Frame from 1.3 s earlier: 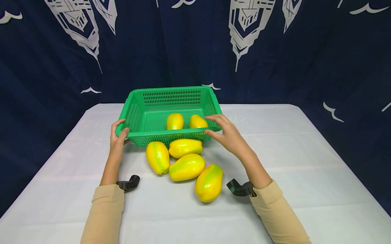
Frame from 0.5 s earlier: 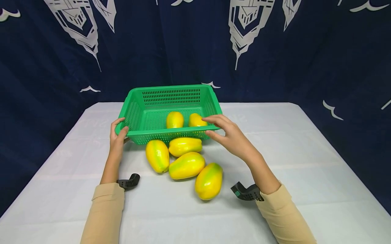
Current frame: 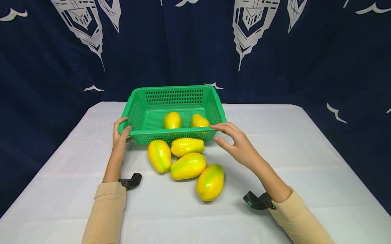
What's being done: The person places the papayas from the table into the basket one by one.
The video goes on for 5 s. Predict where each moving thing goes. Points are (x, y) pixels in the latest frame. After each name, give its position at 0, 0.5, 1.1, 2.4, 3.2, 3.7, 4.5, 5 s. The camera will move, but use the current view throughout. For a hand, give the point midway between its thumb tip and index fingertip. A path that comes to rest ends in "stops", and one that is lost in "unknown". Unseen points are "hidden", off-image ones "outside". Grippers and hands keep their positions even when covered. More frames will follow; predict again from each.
right hand: (216, 134) (221, 145) (218, 153) (213, 165) (213, 174) (214, 175) (217, 175) (219, 174)

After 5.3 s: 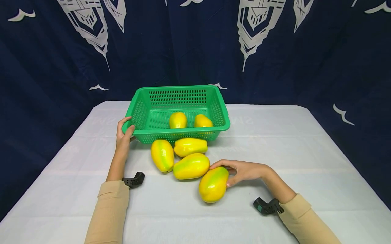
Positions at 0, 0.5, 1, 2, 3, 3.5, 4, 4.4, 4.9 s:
yellow-green papaya: (214, 185) (211, 187) (211, 188) (211, 184) (212, 169) (213, 163) (214, 153) (216, 147) (218, 140)
right hand: (222, 176) (221, 178) (221, 178) (223, 171) (227, 159) (228, 153) (231, 146) (233, 141) (236, 136)

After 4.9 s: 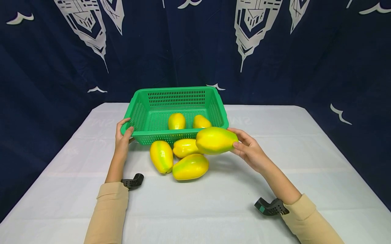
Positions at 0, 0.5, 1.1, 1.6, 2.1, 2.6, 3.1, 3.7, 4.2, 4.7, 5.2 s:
yellow-green papaya: (216, 140) (219, 133) (225, 126) (225, 126) (226, 125) (225, 126) (225, 125) (223, 121) (220, 118) (216, 115) (209, 114)
right hand: (234, 136) (238, 131) (242, 126) (242, 127) (243, 126) (241, 129) (240, 129) (236, 125) (233, 121) (227, 118) (218, 116)

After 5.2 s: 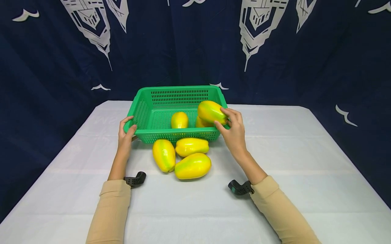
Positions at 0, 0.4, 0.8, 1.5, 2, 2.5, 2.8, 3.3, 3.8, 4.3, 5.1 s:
yellow-green papaya: (213, 113) (204, 113) (200, 115) (187, 125) (183, 127) stops
right hand: (222, 115) (211, 115) (206, 117) (202, 121) (205, 123) (207, 128) (209, 132) (210, 141) (209, 151) (207, 155) (204, 162)

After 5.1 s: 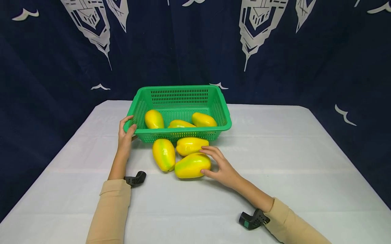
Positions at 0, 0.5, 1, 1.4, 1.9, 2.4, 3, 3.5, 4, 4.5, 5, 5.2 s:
yellow-green papaya: (193, 165) (193, 165) (193, 165) (193, 166) (193, 166) (193, 166) (193, 164) (193, 163) (194, 161) (196, 156) (201, 148) (205, 144)
right hand: (204, 161) (203, 162) (202, 164) (202, 165) (202, 164) (202, 164) (203, 163) (203, 161) (204, 158) (207, 153) (212, 146) (216, 142)

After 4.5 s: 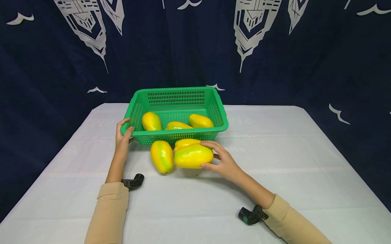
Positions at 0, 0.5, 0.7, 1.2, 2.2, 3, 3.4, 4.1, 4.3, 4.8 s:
yellow-green papaya: (194, 157) (198, 148) (202, 145) (208, 137) (217, 129) (217, 128) (214, 122) (209, 118) (207, 116) (203, 115)
right hand: (205, 154) (210, 147) (213, 143) (220, 136) (229, 128) (229, 128) (226, 122) (219, 117) (217, 115) (212, 113)

